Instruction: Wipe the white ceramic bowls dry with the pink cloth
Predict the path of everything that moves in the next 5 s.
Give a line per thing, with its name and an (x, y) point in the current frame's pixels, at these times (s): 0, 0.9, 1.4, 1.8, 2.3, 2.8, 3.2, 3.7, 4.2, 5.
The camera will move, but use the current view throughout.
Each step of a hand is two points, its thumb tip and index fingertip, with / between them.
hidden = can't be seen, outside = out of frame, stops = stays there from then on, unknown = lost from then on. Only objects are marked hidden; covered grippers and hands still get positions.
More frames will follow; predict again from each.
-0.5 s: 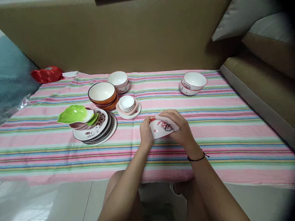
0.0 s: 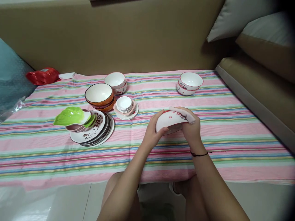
white ceramic bowl with red rim and floral pattern: (171, 122) (158, 124) (159, 124) (159, 127) (158, 123) (158, 123) (157, 127) (159, 127) (159, 126) (157, 129)
pink cloth: (184, 114) (167, 120) (168, 114) (165, 117) (164, 135) (169, 116) (162, 122) (176, 119) (167, 116) (158, 121)
left hand: (169, 128)/(166, 111) (165, 132)/(151, 114) (166, 134)/(147, 112) (167, 136)/(152, 115) (148, 132)/(138, 111) (162, 133)/(145, 112) (165, 131)/(147, 111) (144, 115)/(144, 113) (165, 130)/(149, 111) (161, 125)/(152, 112)
right hand: (182, 121)/(174, 110) (163, 127)/(157, 113) (176, 110)/(160, 112) (171, 113)/(159, 115) (172, 113)/(159, 112) (176, 114)/(159, 112) (167, 120)/(154, 121) (189, 114)/(173, 120) (172, 111)/(158, 114) (159, 119)/(150, 120)

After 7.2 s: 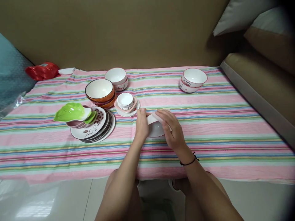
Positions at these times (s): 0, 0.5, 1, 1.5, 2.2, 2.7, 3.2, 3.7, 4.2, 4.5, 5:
white ceramic bowl with red rim and floral pattern: (156, 126) (158, 124) (158, 125) (161, 125) (162, 128) (168, 119) (165, 122) (161, 125) (161, 125) (161, 124) (164, 122)
pink cloth: (160, 118) (167, 115) (162, 120) (166, 116) (171, 119) (180, 127) (178, 112) (167, 118) (168, 116) (172, 114) (181, 119)
left hand: (142, 108)/(147, 111) (143, 110)/(146, 110) (152, 112)/(151, 109) (151, 112)/(151, 110) (145, 108)/(151, 109) (156, 116)/(156, 106) (156, 121)/(158, 108) (169, 128)/(157, 109) (165, 124)/(150, 108) (162, 119)/(147, 107) (145, 108)/(150, 107)
right hand: (164, 122)/(155, 112) (173, 113)/(162, 111) (158, 121)/(154, 115) (164, 115)/(158, 113) (172, 125)/(162, 113) (174, 112)/(173, 114) (187, 106)/(168, 106) (167, 121)/(156, 119) (172, 117)/(161, 112) (173, 113)/(163, 109) (171, 115)/(170, 112)

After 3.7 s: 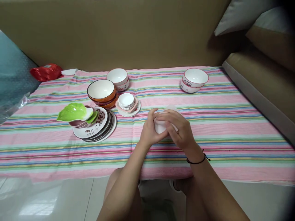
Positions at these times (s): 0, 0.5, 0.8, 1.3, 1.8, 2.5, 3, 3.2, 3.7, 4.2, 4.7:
white ceramic bowl with red rim and floral pattern: (162, 125) (161, 125) (162, 124) (164, 122) (162, 122) (170, 132) (169, 132) (168, 132) (167, 132) (160, 121) (156, 119)
pink cloth: (168, 118) (169, 116) (173, 114) (182, 119) (175, 131) (172, 116) (171, 116) (170, 117) (174, 120) (190, 118) (173, 121)
left hand: (170, 128)/(158, 109) (166, 124)/(150, 108) (163, 119)/(148, 108) (145, 108)/(151, 107) (142, 111)/(156, 110) (160, 116)/(164, 122) (159, 114)/(160, 113) (158, 114)/(159, 112) (154, 111)/(165, 114) (142, 112)/(154, 111) (141, 110)/(149, 108)
right hand: (168, 121)/(157, 119) (173, 117)/(161, 112) (174, 113)/(164, 109) (171, 115)/(171, 112) (178, 108)/(168, 117) (181, 107)/(167, 117) (177, 109)/(164, 117) (172, 111)/(162, 117) (184, 115)/(173, 129) (212, 106)/(193, 107) (172, 111)/(168, 104)

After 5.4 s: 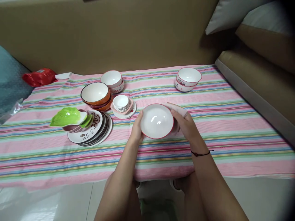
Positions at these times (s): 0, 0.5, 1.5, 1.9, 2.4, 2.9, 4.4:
white ceramic bowl with red rim and floral pattern: (157, 122) (153, 121) (150, 118) (149, 114) (160, 111) (158, 118) (145, 120)
pink cloth: (177, 114) (179, 113) (164, 113) (159, 121) (179, 112) (169, 128) (159, 126)
left hand: (143, 111)/(150, 109) (142, 113)/(149, 112) (141, 116)/(148, 115) (139, 114)/(148, 111) (149, 115)/(148, 109) (154, 119)/(144, 106) (127, 110)/(132, 124)
right hand: (171, 111)/(168, 105) (177, 109)/(175, 102) (165, 115)/(155, 104) (159, 127)/(152, 111) (179, 106)/(175, 97) (174, 108)/(165, 106) (166, 120)/(158, 114)

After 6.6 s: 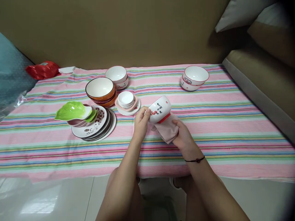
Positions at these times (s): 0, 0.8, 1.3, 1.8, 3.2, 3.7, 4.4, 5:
white ceramic bowl with red rim and floral pattern: (159, 110) (158, 111) (152, 112) (152, 112) (159, 114) (156, 117) stops
pink cloth: (167, 129) (173, 124) (158, 128) (170, 122) (177, 117) (163, 117) (171, 114) (169, 114)
left hand: (151, 108)/(151, 117) (149, 107)/(149, 116) (142, 106)/(141, 116) (142, 105)/(143, 115) (151, 108)/(151, 118) (152, 109)/(150, 119) (144, 106)/(150, 119) (143, 105)/(154, 118)
right hand: (171, 120)/(168, 117) (175, 117)/(171, 113) (158, 133)/(150, 127) (170, 117)/(165, 112) (177, 112)/(173, 104) (161, 120)/(158, 107) (169, 114)/(165, 102) (166, 116)/(162, 104)

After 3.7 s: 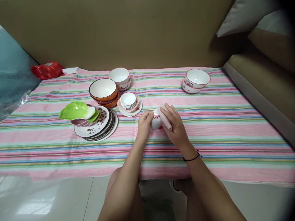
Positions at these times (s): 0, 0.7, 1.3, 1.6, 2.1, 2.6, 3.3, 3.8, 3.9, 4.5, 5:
pink cloth: (165, 118) (173, 116) (171, 115) (161, 121) (168, 116) (164, 118) (161, 118) (169, 117) (166, 118) (163, 120) (160, 117)
left hand: (155, 110)/(152, 120) (146, 107)/(152, 121) (146, 106)/(156, 119) (146, 107)/(156, 120) (145, 106)/(156, 119) (140, 104)/(158, 113) (137, 103)/(157, 113) (143, 105)/(161, 119) (143, 105)/(160, 119) (143, 104)/(158, 118) (137, 102)/(153, 113)
right hand: (163, 122)/(160, 109) (171, 115)/(167, 104) (168, 118)/(164, 106) (159, 124)/(154, 112) (167, 118)/(162, 107) (161, 123)/(156, 111) (158, 128)/(151, 117) (167, 119)/(160, 109) (164, 121)/(158, 111) (160, 125)/(154, 114) (160, 131)/(152, 124)

